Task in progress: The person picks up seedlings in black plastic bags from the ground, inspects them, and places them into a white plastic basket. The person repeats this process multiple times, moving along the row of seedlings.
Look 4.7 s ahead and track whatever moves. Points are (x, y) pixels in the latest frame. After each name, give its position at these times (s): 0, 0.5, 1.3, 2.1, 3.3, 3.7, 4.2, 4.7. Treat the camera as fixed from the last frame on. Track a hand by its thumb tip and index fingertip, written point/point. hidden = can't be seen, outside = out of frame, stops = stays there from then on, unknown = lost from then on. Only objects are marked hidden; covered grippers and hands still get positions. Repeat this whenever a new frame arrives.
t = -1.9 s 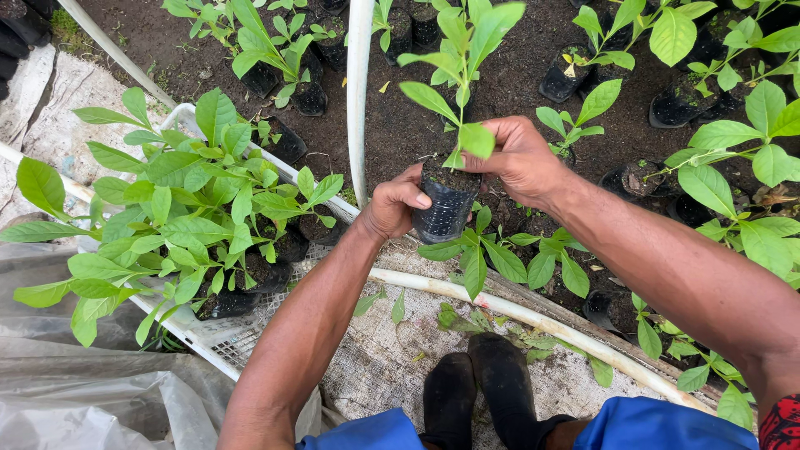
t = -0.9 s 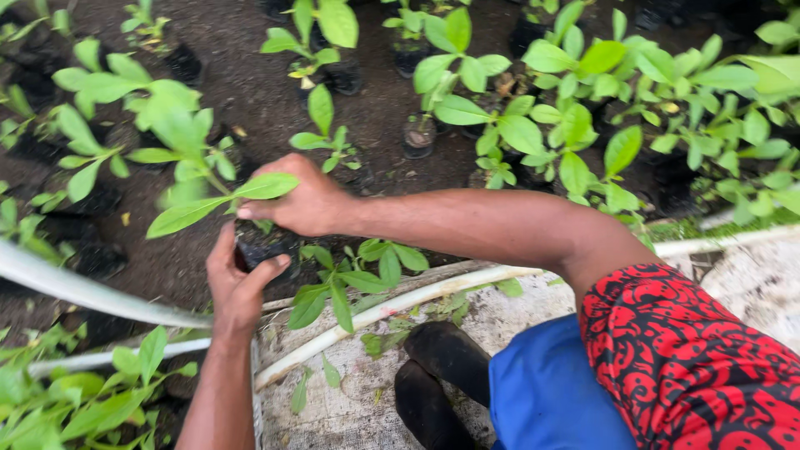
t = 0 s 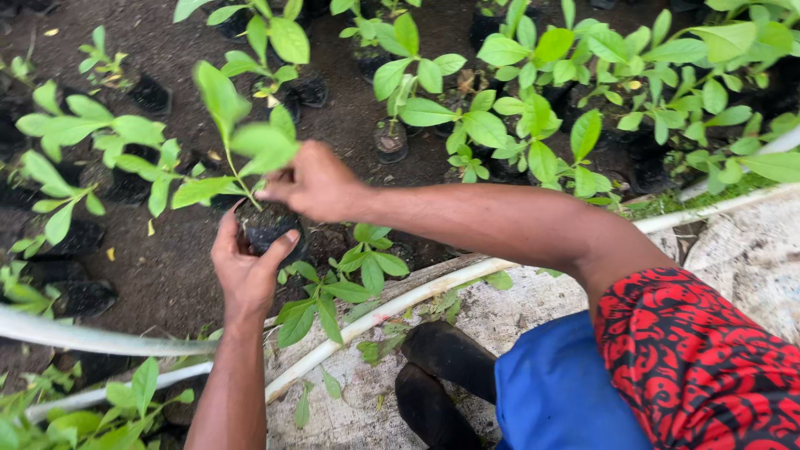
leafy seedling in black plastic bag: (265, 220) (235, 222) (160, 423) (172, 434) hidden hidden hidden hidden
left hand: (294, 236)/(262, 201) (275, 231)/(214, 221) outside (250, 411)/(252, 404) (143, 238)/(138, 252) (191, 257)/(144, 277) (187, 264)/(160, 270) (184, 265)/(151, 272)
right hand: (260, 193)/(263, 182) (299, 215)/(242, 182) (207, 436)/(142, 414) (224, 423)/(185, 421) (220, 248)/(229, 242) (163, 241)/(161, 242) (36, 142)/(40, 144) (36, 155)/(54, 157)

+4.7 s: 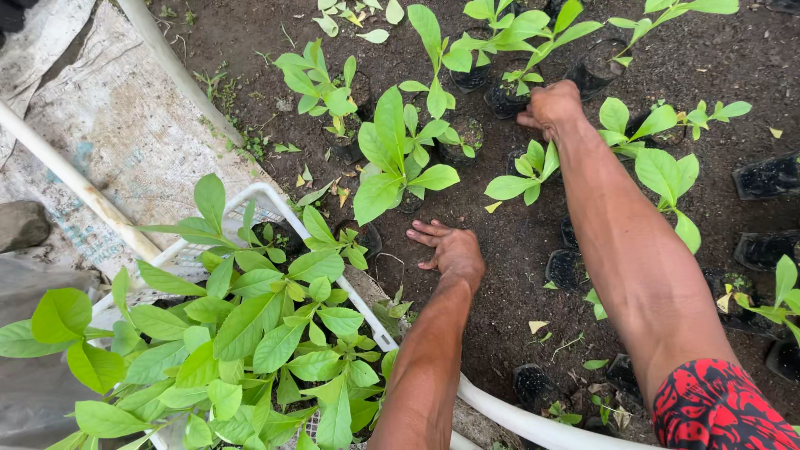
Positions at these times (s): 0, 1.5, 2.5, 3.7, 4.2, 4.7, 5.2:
slender seedling in black plastic bag: (512, 90) (442, 98) (513, 334) (513, 334) (516, 359) (530, 379) (525, 397)
left hand: (457, 251)/(434, 219) (457, 248)/(434, 216) (476, 269)/(437, 218) outside/(474, 446) (526, 434)/(495, 373) outside/(540, 396) outside/(543, 413)
right hand: (528, 83)/(526, 92) (474, 119)/(445, 86) (562, 268)/(545, 254) (533, 336)/(520, 331) (554, 380)/(547, 390) (576, 425)/(567, 437) outside

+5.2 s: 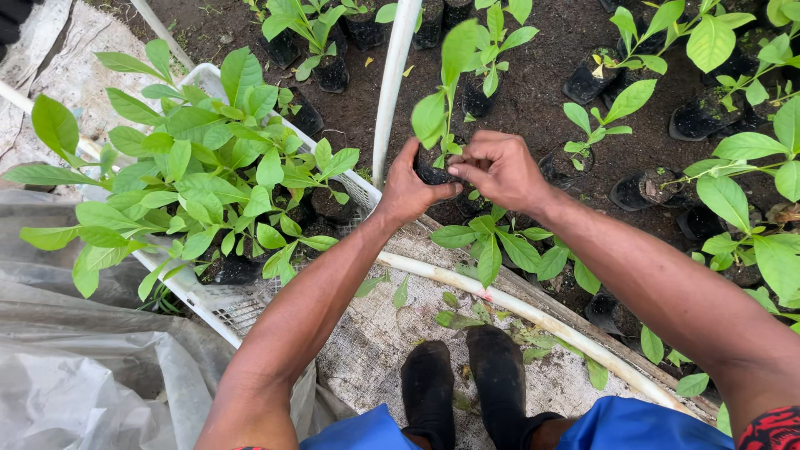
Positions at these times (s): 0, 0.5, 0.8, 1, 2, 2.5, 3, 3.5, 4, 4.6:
slender seedling in black plastic bag: (440, 157) (436, 166) (437, 161) (436, 160) (438, 160) (441, 172) (381, 201) (250, 283) (256, 261) hidden
left hand: (459, 190)/(441, 140) (447, 200)/(439, 143) (450, 195)/(436, 145) (450, 193)/(434, 146) (453, 193)/(432, 148) (450, 206)/(432, 150) (321, 258)/(308, 222) (197, 237)/(235, 264) (203, 218)/(255, 225) (394, 133)/(393, 131)
right hand: (454, 172)/(456, 163) (467, 172)/(461, 159) (481, 150)/(475, 141) (458, 171)/(458, 154) (455, 167)/(463, 166) (499, 176)/(477, 100) (384, 257)/(351, 192) (265, 308)/(237, 272) (288, 277)/(278, 257) (517, 111)/(531, 118)

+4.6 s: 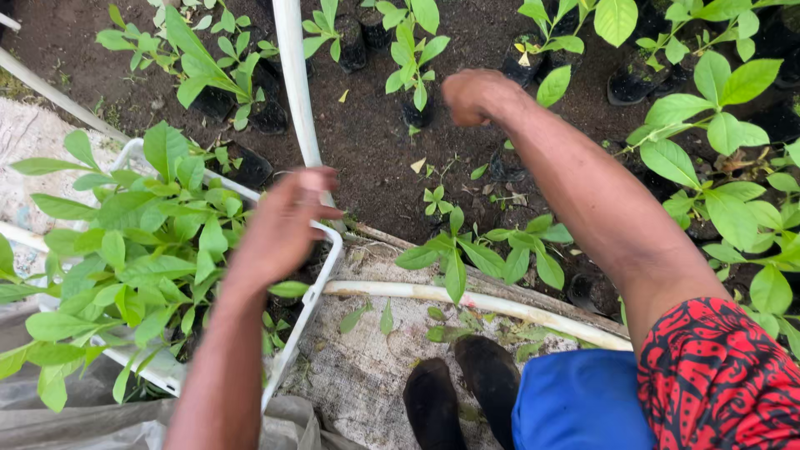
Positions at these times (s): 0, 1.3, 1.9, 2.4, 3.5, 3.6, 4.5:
broad-leaved seedling in black plastic bag: hidden (456, 86) (373, 165) (376, 175) (382, 172) (384, 174) (386, 193)
left hand: (316, 181)/(323, 172) (440, 167)/(398, 121) (408, 194)/(366, 150) (411, 203)/(374, 147) (413, 205)/(387, 154) (413, 205)/(387, 156) (410, 224)/(366, 175)
right hand: (448, 117)/(464, 121) (487, 66)/(477, 85) (403, 170)/(393, 152) (408, 153)/(410, 150) (402, 169)/(402, 166) (406, 167)/(405, 166) (431, 111)/(423, 101)

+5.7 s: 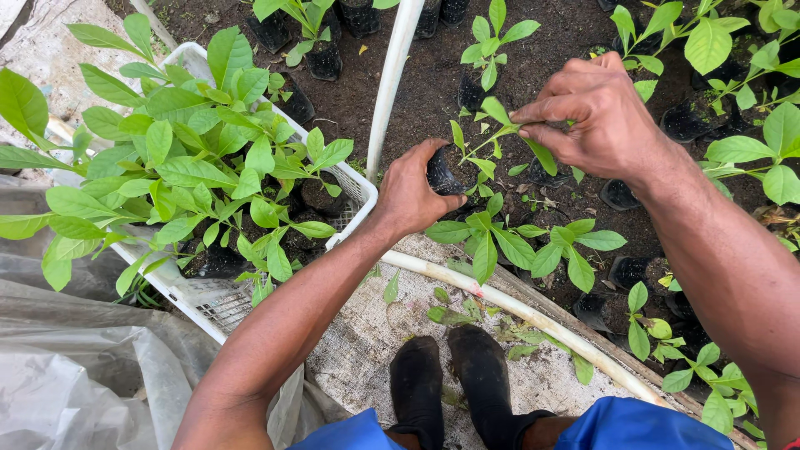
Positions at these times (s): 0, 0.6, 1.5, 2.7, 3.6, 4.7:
broad-leaved seedling in black plastic bag: (458, 166) (457, 167) (458, 171) (457, 194) (391, 169) (207, 276)
left hand: (462, 202)/(444, 142) (460, 205)/(443, 144) (445, 199)/(447, 140) (453, 217)/(456, 158) (424, 199)/(384, 147) (195, 266)/(194, 260)
right hand: (527, 139)/(522, 124) (536, 129)/(534, 130) (526, 175)/(530, 170) (479, 194)/(482, 190) (414, 235)/(395, 151) (244, 296)/(214, 270)

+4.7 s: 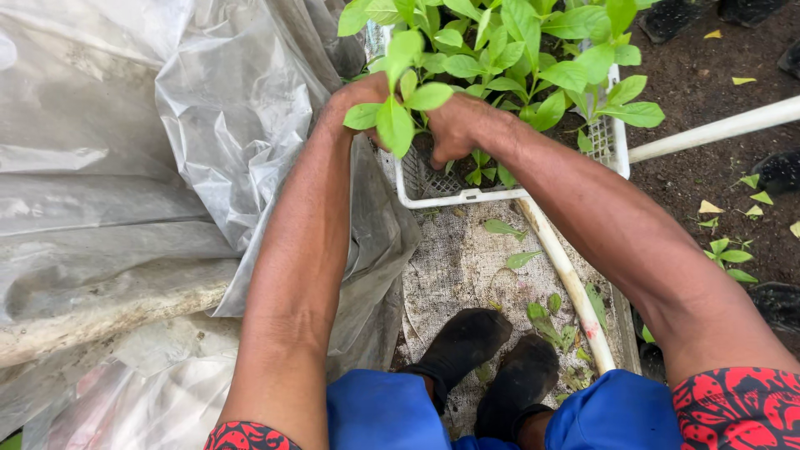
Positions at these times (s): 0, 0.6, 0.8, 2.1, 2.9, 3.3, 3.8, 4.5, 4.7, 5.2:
broad-leaved seedling in black plastic bag: (419, 125) (423, 152) (419, 159) (419, 159) (419, 159) hidden hidden hidden hidden hidden
left hand: (415, 108)/(416, 103) (418, 105)/(418, 106) (419, 100)/(422, 102) (485, 235)/(475, 207) (498, 227)/(489, 195) (500, 230)/(490, 192) (662, 309)/(673, 266) outside outside outside
right hand: (435, 168)/(429, 126) (437, 157)/(428, 140) (442, 141)/(432, 118) (468, 222)/(472, 208) (484, 229)/(485, 202) (492, 218)/(490, 200) (682, 269)/(682, 258) outside outside outside

